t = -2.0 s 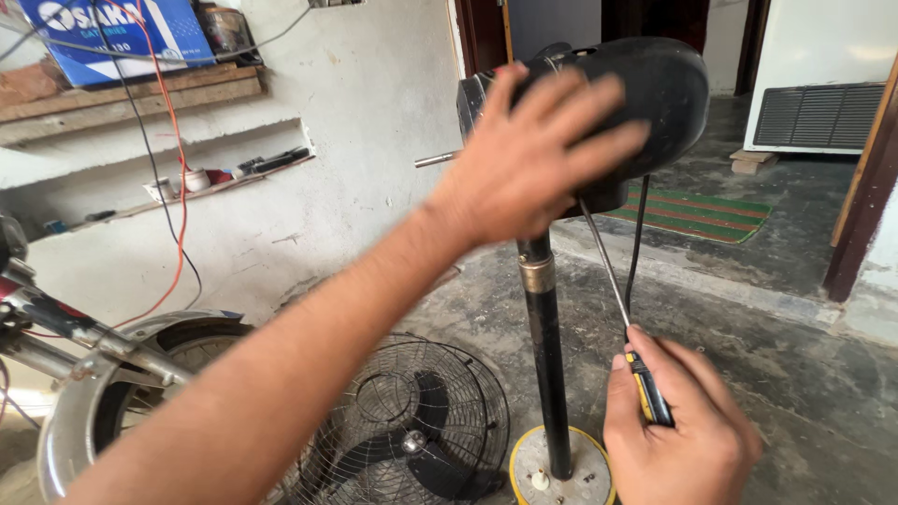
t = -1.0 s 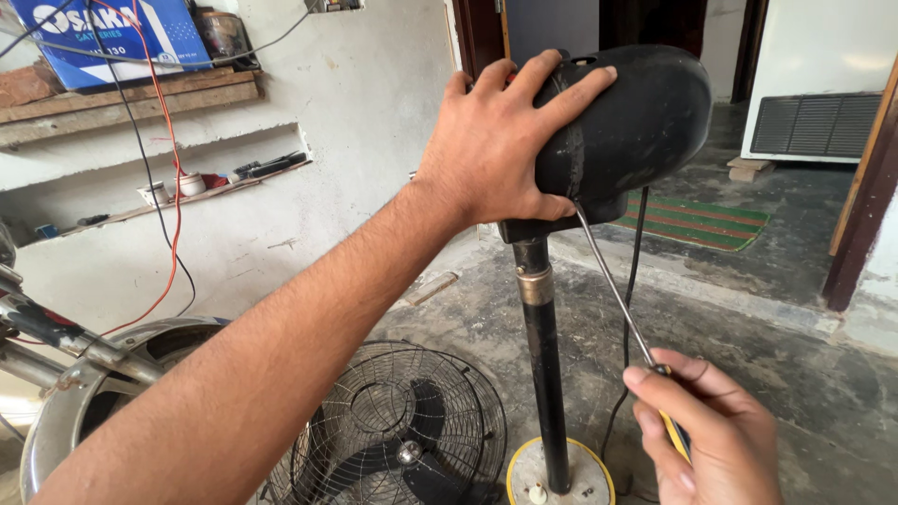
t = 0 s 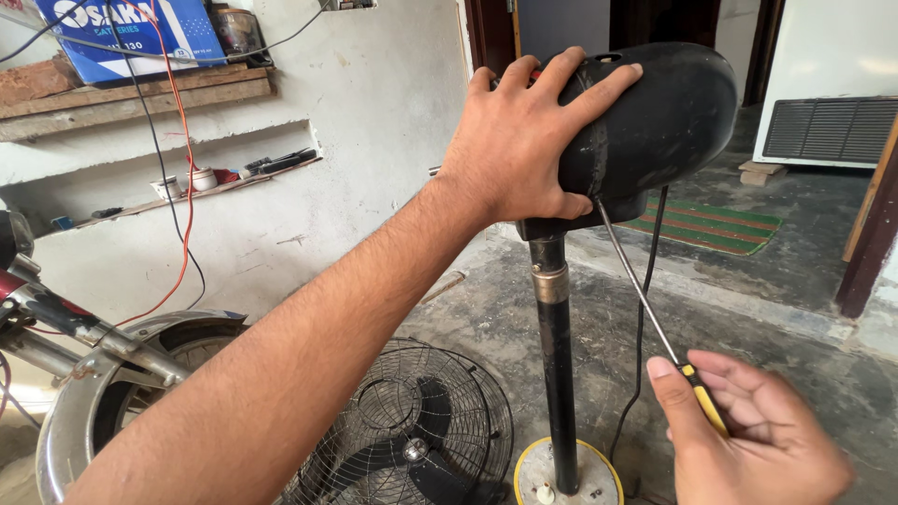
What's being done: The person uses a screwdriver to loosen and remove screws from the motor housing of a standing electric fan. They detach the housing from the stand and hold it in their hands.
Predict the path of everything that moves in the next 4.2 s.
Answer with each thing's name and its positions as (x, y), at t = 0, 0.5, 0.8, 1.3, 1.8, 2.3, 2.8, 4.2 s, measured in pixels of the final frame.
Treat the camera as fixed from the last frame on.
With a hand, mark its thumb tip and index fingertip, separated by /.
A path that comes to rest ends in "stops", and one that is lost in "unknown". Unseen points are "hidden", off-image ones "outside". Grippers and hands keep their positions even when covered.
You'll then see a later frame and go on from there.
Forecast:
right hand: (666, 362)/(695, 355) (663, 360)/(677, 353) (670, 369)/(676, 368) (701, 372)/(682, 368) (666, 363)/(680, 357) (703, 356)/(706, 356) (680, 369)/(701, 355) (688, 358)/(699, 353)

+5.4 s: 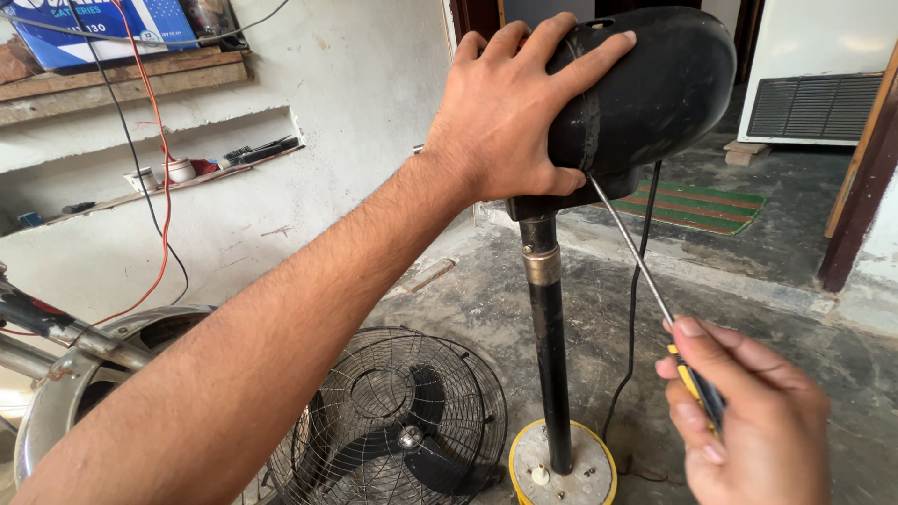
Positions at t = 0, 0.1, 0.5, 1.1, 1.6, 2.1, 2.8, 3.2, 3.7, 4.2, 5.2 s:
black and yellow screwdriver: (665, 314) (660, 314) (694, 324) (708, 325) (703, 427) outside outside outside (728, 485) (728, 488) (713, 480)
left hand: (565, 178)/(625, 39) (565, 179)/(624, 39) (574, 178)/(624, 40) (593, 163)/(639, 34) (594, 353)/(602, 329) (593, 482)/(595, 468) (592, 480)/(596, 481) (596, 471)/(603, 472) (601, 436)/(610, 429) (555, 417)/(567, 410) (556, 416)/(565, 405)
right hand: (696, 328)/(675, 320) (695, 335)/(687, 324) (715, 340)/(696, 325) (737, 348)/(710, 333) (721, 433)/(703, 429) outside outside outside (747, 488)/(747, 492) (754, 498)/(749, 493) (736, 484)/(728, 482)

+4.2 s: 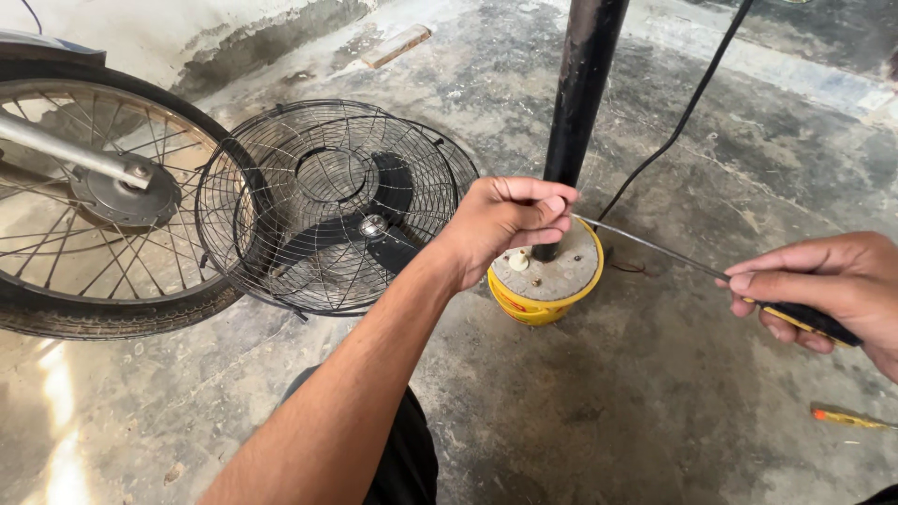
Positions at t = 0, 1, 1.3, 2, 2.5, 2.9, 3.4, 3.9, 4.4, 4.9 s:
black and yellow screwdriver: (720, 276) (713, 268) (698, 259) (678, 253) (675, 258) (663, 261) (641, 258) (582, 253) (571, 255) (570, 252)
small metal screw: (570, 213) (566, 198) (561, 177) (554, 159) (554, 161) (556, 171) (544, 171) (538, 155) stops
left hand: (558, 203)/(572, 196) (560, 201)/(571, 189) (547, 178)/(563, 164) (549, 175)/(566, 152) (548, 170)/(561, 151) (546, 169)/(557, 158) stops
right hand: (749, 284)/(740, 280) (741, 271)/(727, 270) (725, 262)/(708, 262) (713, 259)/(693, 264) (704, 262)/(685, 269) (695, 265)/(676, 272) (665, 274)/(651, 271) (598, 287)/(586, 276) (585, 290)/(567, 285) (584, 287)/(566, 284)

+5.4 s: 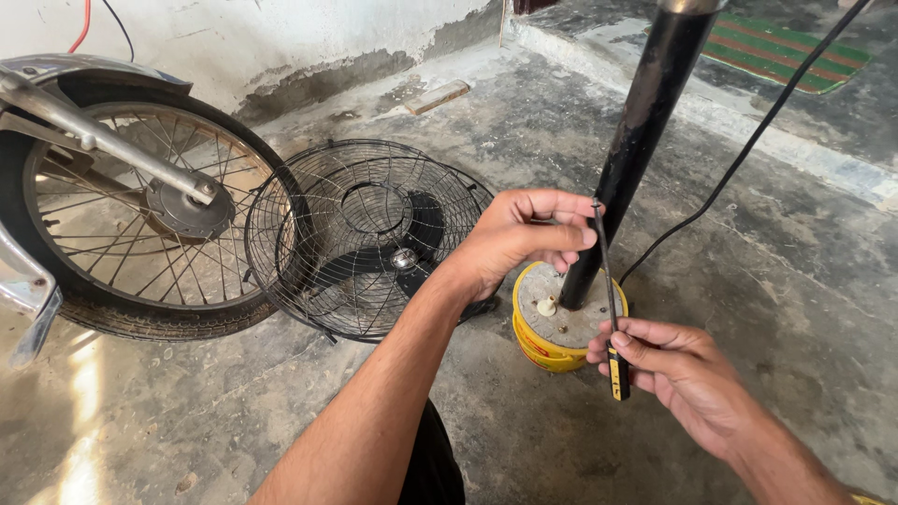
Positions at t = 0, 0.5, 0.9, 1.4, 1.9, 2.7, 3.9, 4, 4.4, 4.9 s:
black and yellow screwdriver: (610, 300) (641, 269) (649, 245) (692, 257) (868, 161) outside hidden hidden hidden hidden
small metal screw: (596, 205) (645, 158) (647, 128) hidden hidden hidden hidden hidden hidden hidden
left hand: (582, 236)/(597, 212) (567, 226)/(583, 204) (576, 171)/(595, 157) outside unknown
right hand: (622, 339)/(601, 331) (645, 315)/(623, 307) (657, 292)/(631, 286) (717, 320)/(683, 305) outside/(881, 221) unknown

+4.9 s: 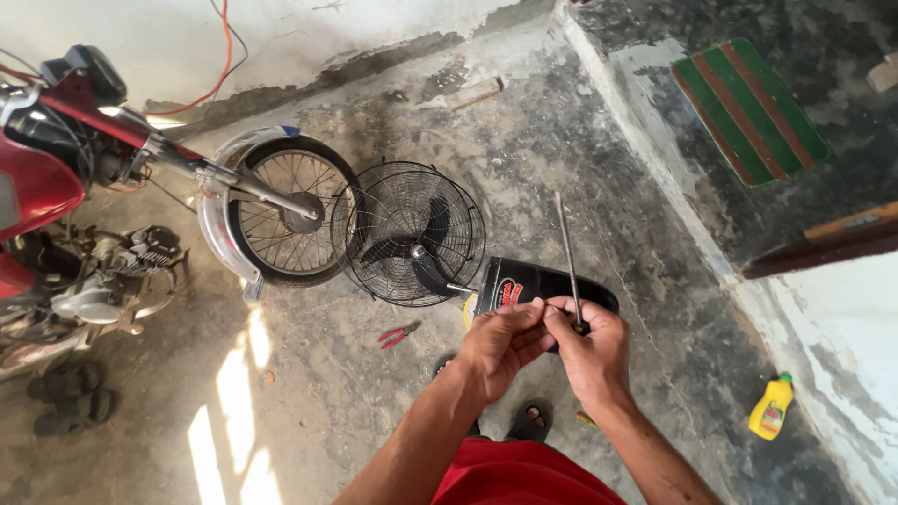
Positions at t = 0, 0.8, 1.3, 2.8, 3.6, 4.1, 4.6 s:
black and yellow screwdriver: (575, 288) (576, 374) (594, 380) (613, 390) (614, 388) (614, 383) (602, 382)
small metal screw: (544, 303) (528, 287) (537, 304) (531, 324) (537, 325) hidden hidden
left hand: (535, 304)/(542, 309) (518, 283)/(524, 282) (527, 294)/(533, 291) (521, 315)/(527, 317) (528, 328)/(530, 322) (535, 327)/(536, 313) (536, 330)/(535, 312)
right hand: (549, 309)/(544, 305) (578, 394)/(568, 376) (601, 391)/(586, 391) (616, 400)/(620, 384) (618, 395)/(625, 389) (619, 395)/(627, 387) (605, 394)/(612, 386)

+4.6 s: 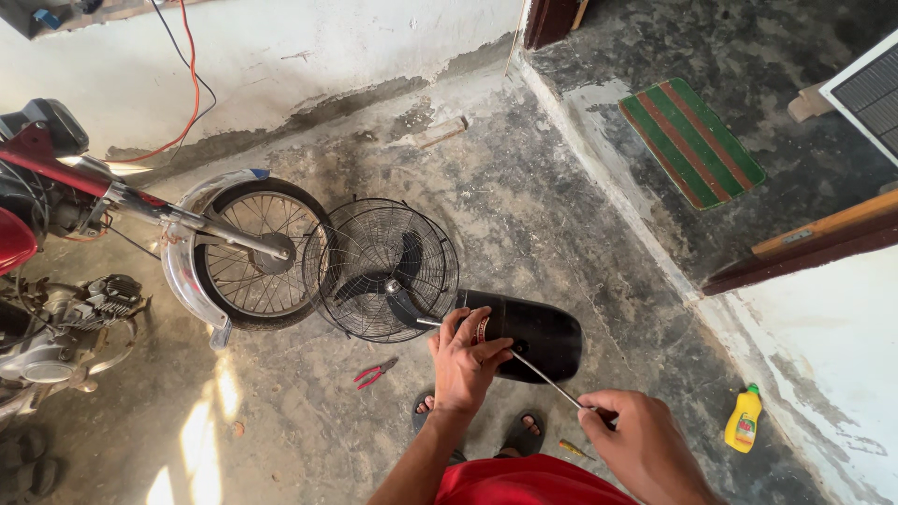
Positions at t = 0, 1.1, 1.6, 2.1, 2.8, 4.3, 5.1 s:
black and yellow screwdriver: (577, 404) (555, 379) (550, 366) (540, 358) (569, 360) (543, 360) (538, 354)
right hand: (580, 416)/(586, 408) (565, 402)/(564, 372) (558, 381)/(559, 362) (543, 361)/(554, 347) (569, 366)/(577, 343) (548, 362)/(553, 344) (548, 367)/(543, 334)

